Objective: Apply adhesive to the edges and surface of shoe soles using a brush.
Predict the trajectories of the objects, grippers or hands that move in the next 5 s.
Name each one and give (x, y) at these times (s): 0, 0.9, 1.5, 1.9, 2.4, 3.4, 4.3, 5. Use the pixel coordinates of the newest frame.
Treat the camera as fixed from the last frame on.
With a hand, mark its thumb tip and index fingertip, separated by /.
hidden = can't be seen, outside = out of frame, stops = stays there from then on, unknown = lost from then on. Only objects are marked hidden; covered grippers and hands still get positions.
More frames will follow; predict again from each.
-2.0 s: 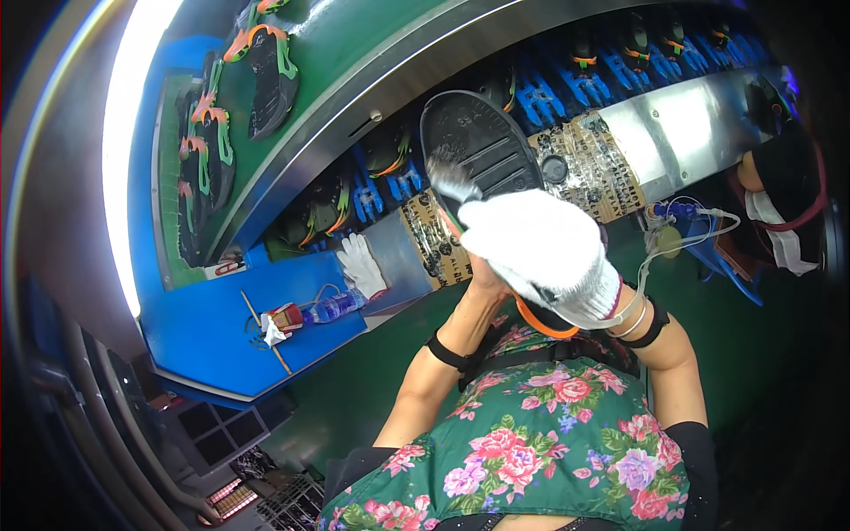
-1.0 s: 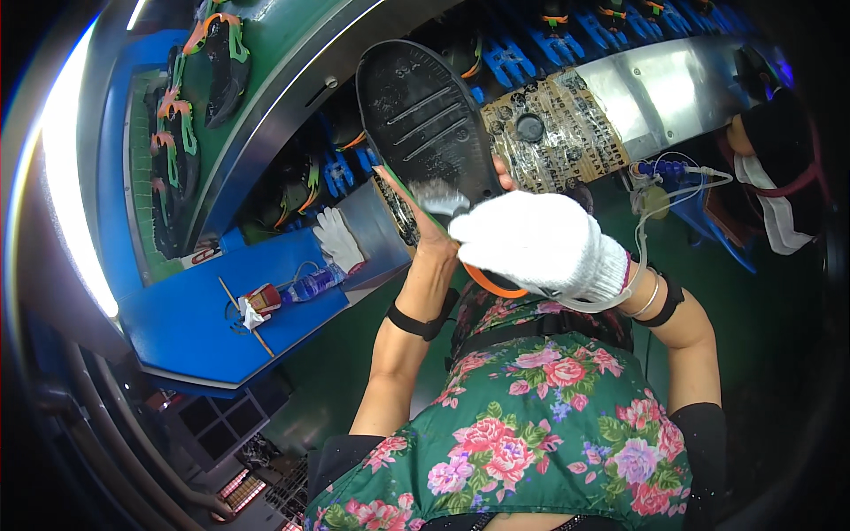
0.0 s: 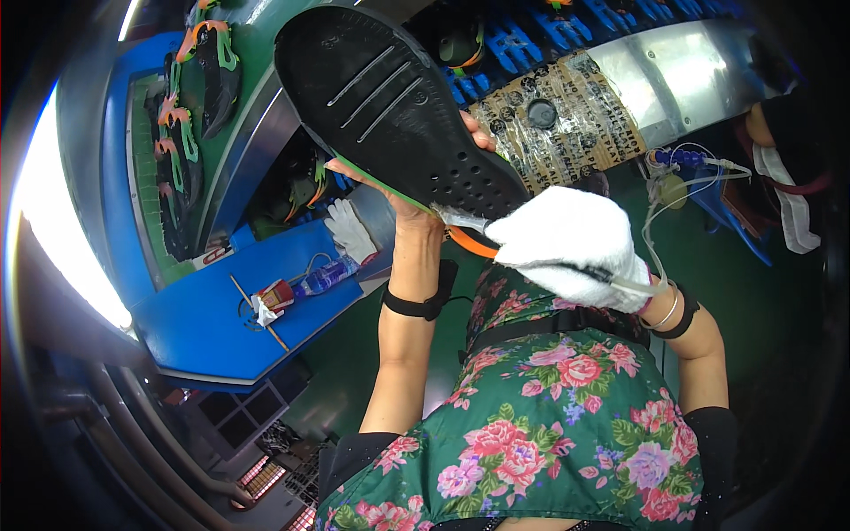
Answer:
black shoe sole with orange and green trim: (398, 130) (385, 117) (400, 115) (440, 120) (494, 127) (512, 172) (535, 148) (508, 129)
glue brush with feed tube: (483, 227) (498, 223) (506, 205) (508, 222) (502, 234) (541, 168) (535, 83) (522, 111)
left hand: (320, 179)/(452, 111) (355, 131)/(431, 98) (315, 164)/(441, 93) (329, 138)/(456, 69) (377, 102)/(503, 84) (493, 172)/(526, 167) (493, 173)/(550, 148) (458, 162)/(528, 136)
right hand: (523, 262)/(504, 253) (533, 246)/(524, 233) (539, 233)/(535, 223) (538, 250)/(530, 237) (530, 275)/(512, 270) (568, 201)/(552, 183) (564, 168)/(527, 135) (548, 185)/(520, 155)

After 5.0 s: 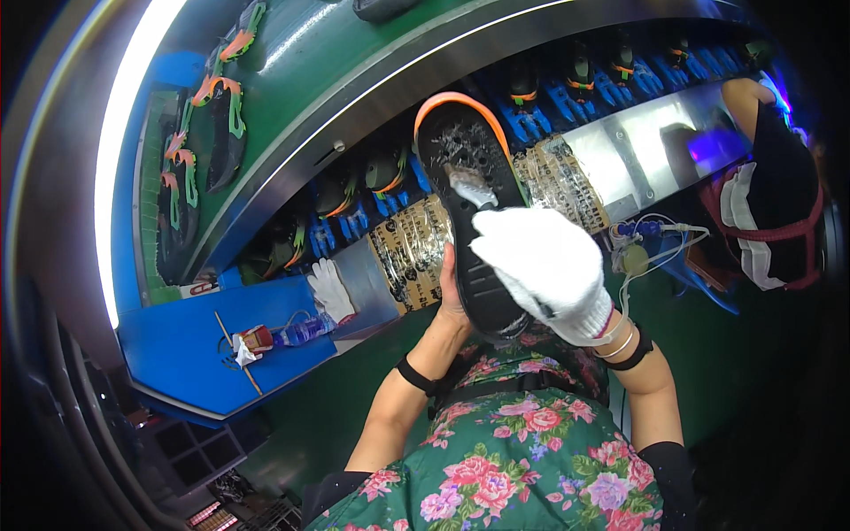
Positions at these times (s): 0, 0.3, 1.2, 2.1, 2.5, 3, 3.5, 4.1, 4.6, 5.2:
black shoe sole with orange and green trim: (478, 212) (451, 204) (420, 179) (447, 182) (494, 184) (501, 182) (494, 228) (339, 199) (288, 144) (248, 99)
black shoe sole with orange and green trim: (385, 7) (385, 7) (385, 7) (385, 7) (385, 7) (385, 7) (385, 7) (385, 7) (364, 17) (336, 32)
glue brush with feed tube: (489, 204) (477, 208) (456, 282) (473, 298) (481, 300) (473, 310) (534, 157) (548, 256) (502, 261) (524, 237)
left hand: (432, 240)/(495, 219) (399, 230)/(471, 192) (377, 204)/(461, 150) (377, 206)/(477, 161) (423, 192)/(489, 184) (427, 200)/(475, 194) (441, 226)/(506, 224) (268, 283)/(371, 174) (235, 158)/(270, 102) (345, 87)/(315, 72)
right hand: (506, 266)/(483, 242) (505, 256)/(492, 241) (487, 311)/(476, 306) (494, 330)/(478, 325) (504, 342)/(485, 334) (502, 338)/(493, 329) (551, 192)/(534, 177) (576, 269)/(578, 251) (514, 267)/(508, 250) (539, 239)/(535, 223)

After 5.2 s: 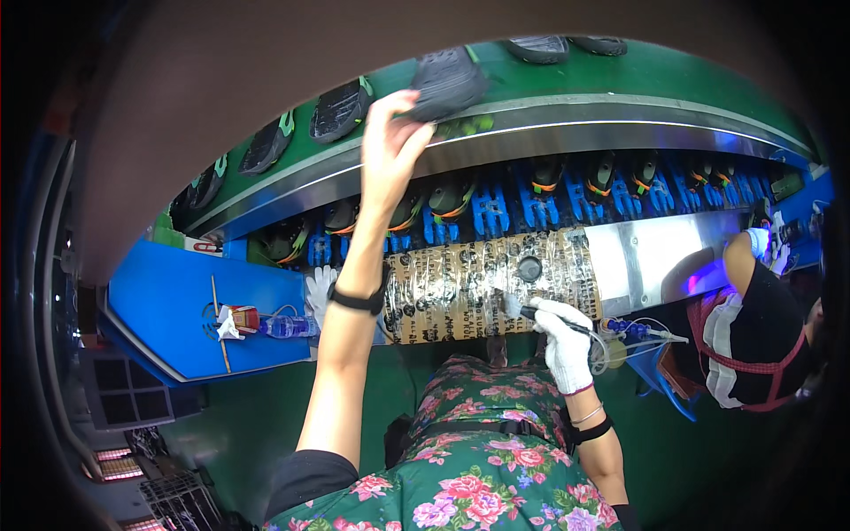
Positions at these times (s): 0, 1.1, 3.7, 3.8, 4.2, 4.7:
black shoe sole with orange and green trim: (446, 82) (477, 345) hidden (499, 283) (502, 281) (513, 273)
glue brush with feed tube: (529, 312) (503, 297) (502, 293) (523, 276) (525, 284) (500, 323)
left hand: (431, 132)/(411, 107) (428, 309)/(505, 331) unknown
right hand: (541, 318)/(542, 302) (520, 316)/(518, 298) (520, 314)/(513, 294) (537, 307)/(534, 289) (529, 332)/(522, 310) (512, 360)/(505, 343)

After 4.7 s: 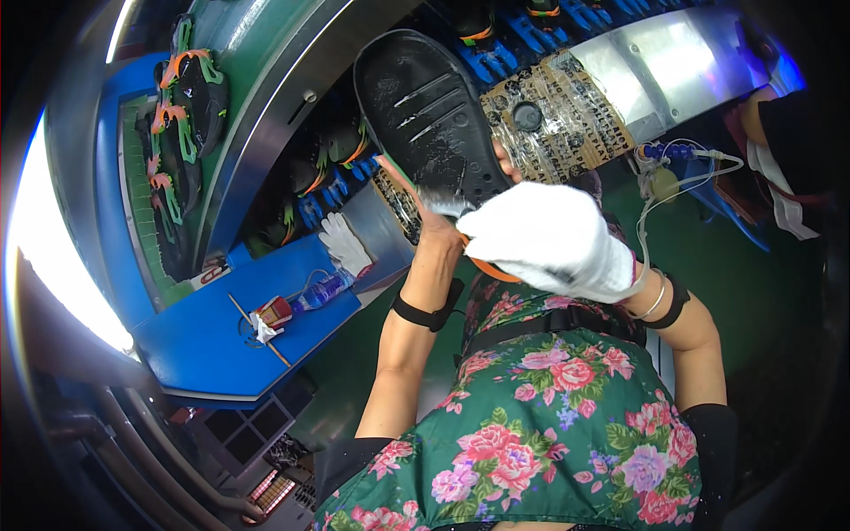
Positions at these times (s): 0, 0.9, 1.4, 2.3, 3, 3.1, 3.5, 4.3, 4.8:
black shoe sole with orange and green trim: (436, 149) (399, 130) (389, 129) (409, 123) (427, 127) (439, 127) (471, 131) (472, 175) (486, 168)
glue brush with feed tube: (465, 212) (482, 212) (497, 218) (503, 225) (505, 257) (512, 235) (501, 235) (521, 174) (525, 167)
left hand: (372, 166)/(488, 134) (341, 161)/(450, 120) (375, 147)/(446, 119) (342, 145)/(459, 108) (358, 137)/(475, 112) (352, 138)/(475, 107) (351, 118)/(481, 85) (439, 142)/(489, 144) (443, 189)/(473, 173)
right hand: (503, 250)/(479, 236) (519, 244)/(506, 232) (524, 233)/(517, 218) (529, 255)/(525, 242) (537, 265)/(528, 255) (541, 263)/(530, 253) (528, 283)/(512, 273) (544, 194)/(537, 177) (542, 212)/(530, 190)

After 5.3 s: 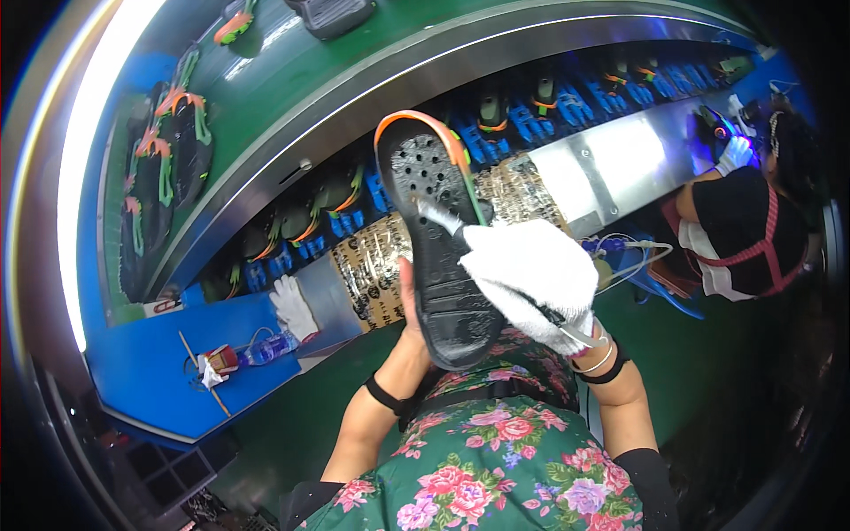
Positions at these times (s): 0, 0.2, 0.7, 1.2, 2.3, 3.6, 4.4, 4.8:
black shoe sole with orange and green trim: (441, 239) (453, 240) (448, 234) (411, 216) (404, 186) (489, 201) (478, 226) (354, 218)
glue brush with feed tube: (460, 230) (454, 190) (435, 223) (442, 231) (450, 270) (456, 332) (510, 199) (543, 244)
left hand: (386, 258)/(462, 229) (407, 259)/(468, 233) (404, 257)/(461, 237) (371, 235)/(430, 208) (352, 206)/(444, 161) (408, 197)/(454, 195) (440, 227)/(494, 227) (276, 291)/(392, 214)
right hand: (488, 277)/(472, 257) (480, 258)/(452, 230) (464, 278)/(440, 256) (464, 278)/(451, 257) (473, 307)/(464, 300) (488, 353)/(473, 347) (523, 231)/(515, 217) (560, 261)/(564, 252)

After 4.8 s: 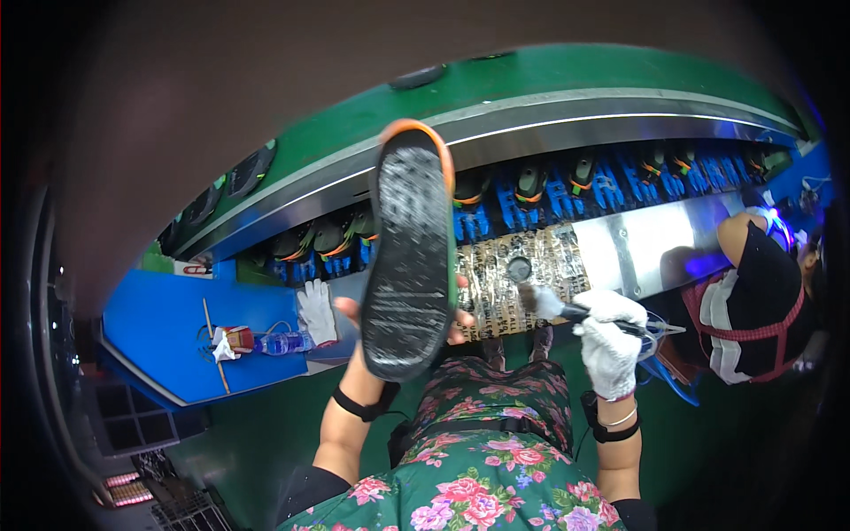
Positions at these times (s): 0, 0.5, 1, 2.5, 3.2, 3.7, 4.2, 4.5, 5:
black shoe sole with orange and green trim: (410, 252) (349, 178) (305, 125) stops
black shoe sole with orange and green trim: (417, 77) hidden hidden (485, 354) (513, 327) (503, 329) (498, 307) (493, 302) (494, 297)
glue brush with feed tube: (566, 311) (496, 322) (508, 320) (522, 308) (535, 288) hidden hidden hidden (502, 300)
left hand: (326, 294)/(443, 257) (258, 156)/(302, 116) (419, 78)/(390, 60) (421, 265)/(458, 273) (437, 293)/(506, 284) (446, 307)/(511, 294) (440, 295)/(500, 277) (438, 288)/(505, 285) (450, 289)/(497, 284)
right hand: (577, 328)/(582, 321) (511, 327)/(509, 312) (525, 326)/(523, 312) (536, 323)/(536, 295) (546, 325)/(549, 306) unknown

